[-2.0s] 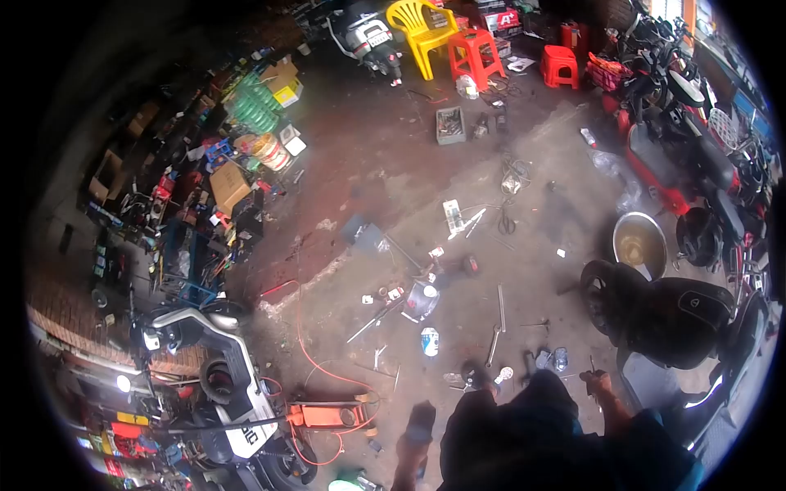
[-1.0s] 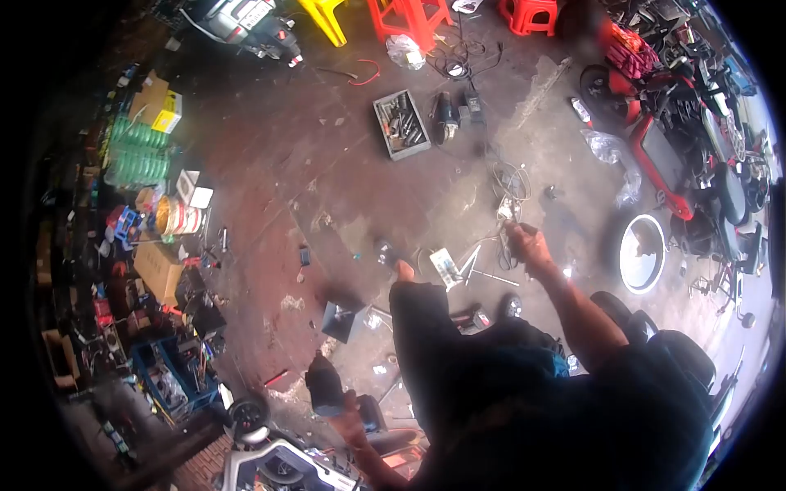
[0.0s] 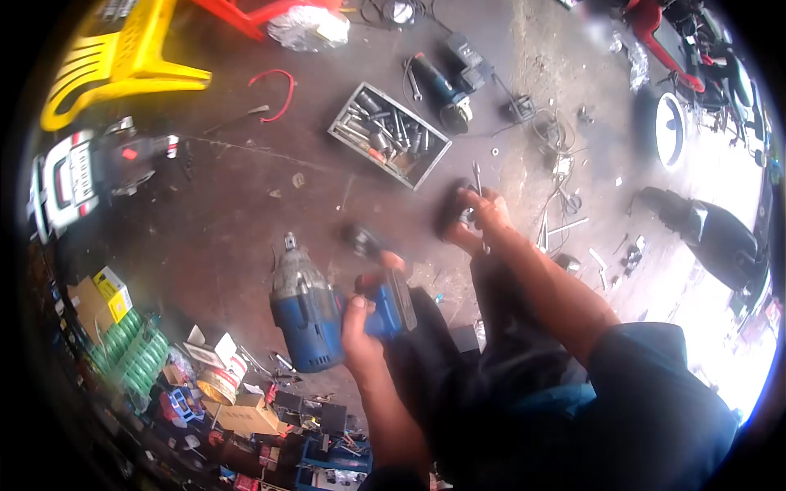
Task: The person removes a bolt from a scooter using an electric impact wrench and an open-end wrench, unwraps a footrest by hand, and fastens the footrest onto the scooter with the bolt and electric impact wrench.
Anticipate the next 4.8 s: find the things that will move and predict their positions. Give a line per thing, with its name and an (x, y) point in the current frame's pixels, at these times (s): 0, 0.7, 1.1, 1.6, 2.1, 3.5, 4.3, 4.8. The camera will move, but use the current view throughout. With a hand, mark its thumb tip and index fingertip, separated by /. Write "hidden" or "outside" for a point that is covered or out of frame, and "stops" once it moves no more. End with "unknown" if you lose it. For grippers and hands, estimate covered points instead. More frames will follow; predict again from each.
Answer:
blue cordless impact wrench: (322, 317) (308, 200) (303, 194) (299, 195) (306, 191) outside outside outside
steel open-end wrenches: (480, 203) (414, 170) (403, 141) (399, 140) (396, 141) (567, 484) (599, 487) (594, 489)
long steel socket: hidden hidden hidden hidden hidden outside outside (596, 489)
left hand: (347, 305)/(362, 308) (331, 203)/(337, 206) (324, 196)/(328, 199) (319, 199)/(323, 197) (324, 194)/(324, 186) outside outside outside/(608, 490)
right hand: (465, 193)/(468, 196) (407, 163)/(407, 169) (399, 141)/(404, 140) (400, 153)/(403, 146) (400, 152)/(401, 143) (571, 488)/(551, 484) (609, 482)/(604, 483) (599, 485)/(597, 489)

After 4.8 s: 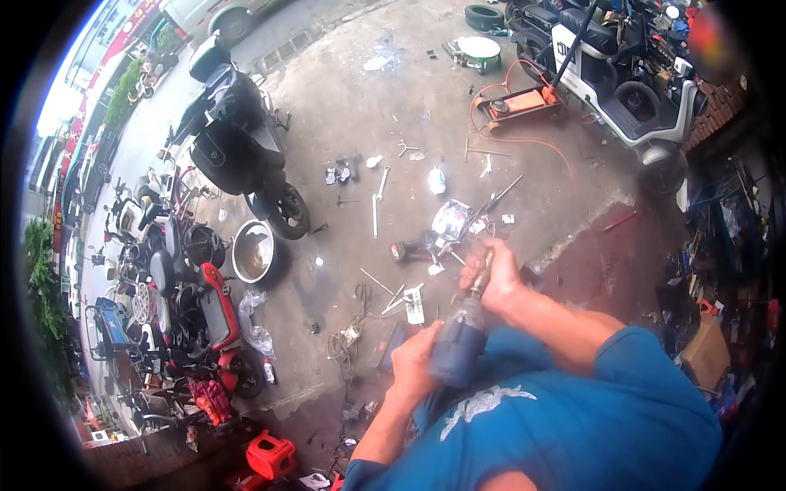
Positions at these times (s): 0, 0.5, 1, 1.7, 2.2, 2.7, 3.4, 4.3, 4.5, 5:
blue cordless impact wrench: (454, 349) (407, 205) (336, 84) (313, 34) (286, 19) (268, 24) (268, 35) (279, 85) stops
steel open-end wrenches: (488, 264) (467, 89) (383, 15) outside outside outside (250, 34) (261, 84) stops
long steel socket: (479, 282) (449, 130) (368, 43) (321, 8) (289, 3) (267, 10) (257, 42) (268, 94) stops
left hand: (450, 351)/(444, 324) (443, 210)/(435, 184) (357, 84)/(358, 75) (327, 29)/(323, 30) (297, 13)/(294, 17) (276, 18)/(272, 21) (270, 29)/(268, 34) (276, 82)/(274, 87) stops
right hand: (482, 240)/(484, 256) (466, 85)/(455, 95) (379, 17)/(371, 22) outside outside outside/(265, 3) (249, 33)/(251, 37) (259, 85)/(261, 88) stops

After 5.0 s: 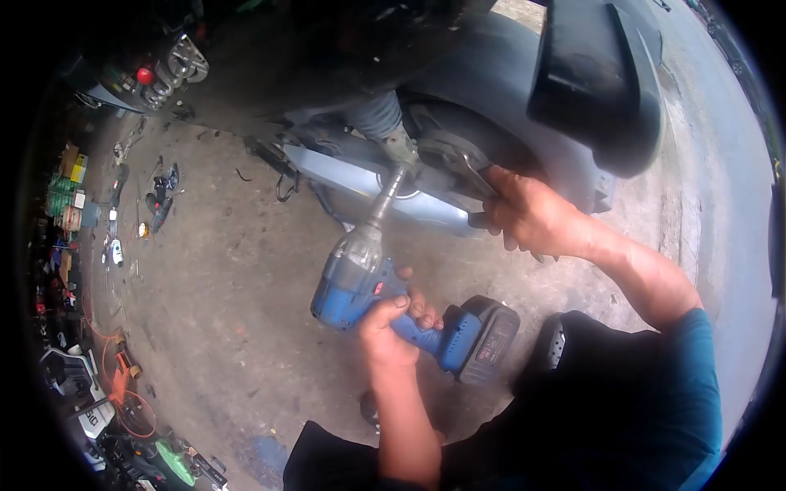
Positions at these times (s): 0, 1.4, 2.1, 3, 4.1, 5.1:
blue cordless impact wrench: (368, 290) (367, 290) (369, 288) (362, 329) (376, 339) (376, 339)
steel open-end wrenches: (491, 190) (466, 155) (451, 156) (460, 144) (454, 170) (459, 167)
long steel socket: (388, 194) (378, 209) (391, 191) (350, 274) hidden (351, 283)
left hand: (397, 299)/(405, 270) (406, 298)/(405, 269) (406, 299)/(406, 278) (369, 325)/(374, 309) (414, 171)/(397, 165) (412, 174)/(394, 177)
right hand: (498, 206)/(483, 198) (470, 167)/(465, 163) (420, 140)/(421, 160) (456, 162)/(443, 157) (426, 136)/(419, 155) (423, 133)/(425, 154)

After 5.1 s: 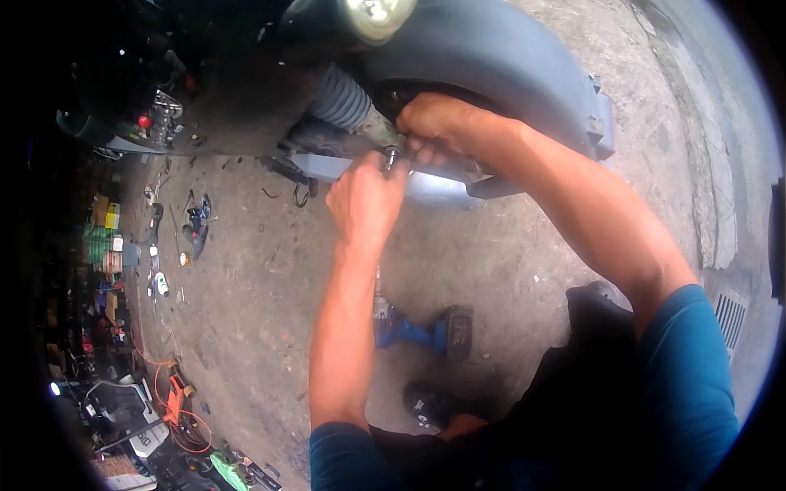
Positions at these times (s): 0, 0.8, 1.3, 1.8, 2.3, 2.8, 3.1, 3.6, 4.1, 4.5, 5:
steel open-end wrenches: (442, 147) (444, 146) (447, 148) (450, 146) (449, 145) (480, 259) (451, 257) (420, 255) hidden hidden hidden
steel bolt: (389, 160) (392, 154) (392, 158) (391, 156) (373, 178) (334, 316) (348, 338) (334, 329) (271, 305) (233, 320) (239, 322)
left hand: (395, 163)/(383, 170) (397, 165)/(384, 167) (398, 166)/(385, 168) (394, 162)/(382, 170) (375, 196)/(371, 191) (336, 320)/(335, 320) (349, 341)/(348, 343) (335, 330)/(334, 332) (275, 310)/(272, 312) (236, 320)/(234, 324) (241, 322)/(237, 325)
right hand: (400, 123)/(406, 142) (400, 123)/(409, 142) (397, 122)/(413, 144) (399, 126)/(417, 145) (399, 125)/(417, 147) (463, 274)/(468, 264) (440, 274)/(442, 262) (401, 273)/(394, 256) (302, 281)/(297, 261) (303, 290)/(296, 265) (190, 232)/(188, 225)

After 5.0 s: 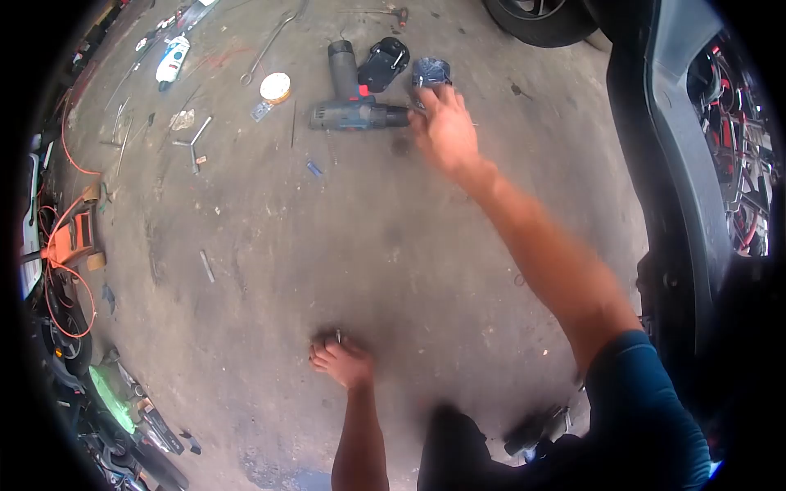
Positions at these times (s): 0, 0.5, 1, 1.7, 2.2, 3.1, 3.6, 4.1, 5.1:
steel bolt: (338, 336) (342, 339) (338, 338) (336, 337) (336, 332) (497, 450) (558, 478) (558, 481) (606, 476)
black footrest: (383, 63) (384, 66) (392, 79) (502, 125) (593, 423) (566, 483) (566, 474) (567, 476) (621, 455)
left hand: (344, 341)/(331, 340) (345, 339)/(332, 338) (343, 342)/(330, 339) (342, 341)/(331, 341) (343, 335)/(328, 338) (567, 478)/(568, 474) (558, 479)/(563, 470) (558, 483)/(556, 476) (605, 480)/(605, 475)
right hand: (417, 118)/(421, 96) (397, 57)/(403, 52) (429, 85)/(430, 64) (522, 150)/(514, 145) (590, 407)/(580, 414) (584, 476)/(583, 477) (579, 470)/(586, 470) (579, 478)/(588, 471) (619, 465)/(622, 455)

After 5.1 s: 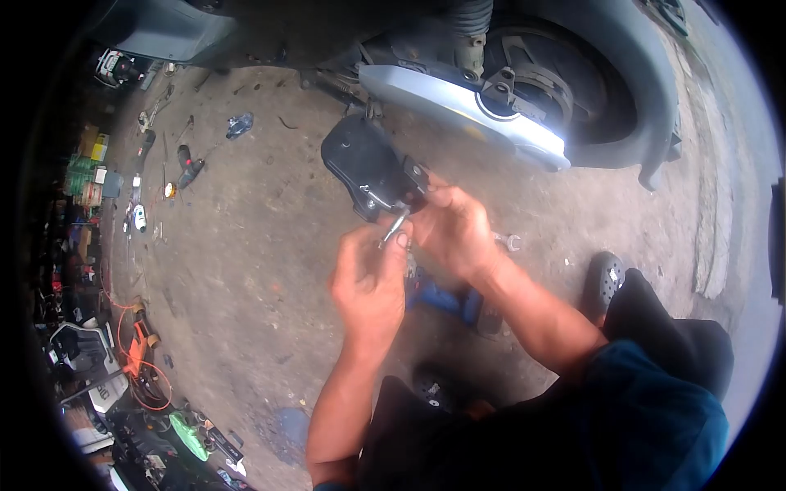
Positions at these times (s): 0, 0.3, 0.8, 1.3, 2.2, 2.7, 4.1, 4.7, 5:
steel bolt: (394, 228) (376, 219) (303, 236) (359, 226) (275, 263) (251, 235) hidden hidden hidden
black footrest: (371, 167) (376, 187) (365, 159) (382, 152) (381, 175) (377, 184) stops
plastic-wrapped footrest: (239, 125) (239, 125) (239, 125) (239, 125) (239, 125) (239, 125) (389, 254) (377, 318) (371, 325)
left hand: (402, 238)/(385, 227) (368, 234)/(360, 221) (302, 248)/(291, 241) (347, 245)/(334, 236) (281, 263)/(273, 257) (262, 241)/(255, 233) (351, 277)/(339, 266) (334, 274)/(354, 256) (320, 301)/(345, 266)
right hand: (432, 189)/(390, 166) (414, 193)/(376, 183) (378, 166)/(382, 146) (388, 164)/(399, 144) (372, 195)/(365, 177) (246, 149)/(240, 135) (380, 211)/(366, 224) (376, 308)/(356, 279) (387, 325)/(364, 291)

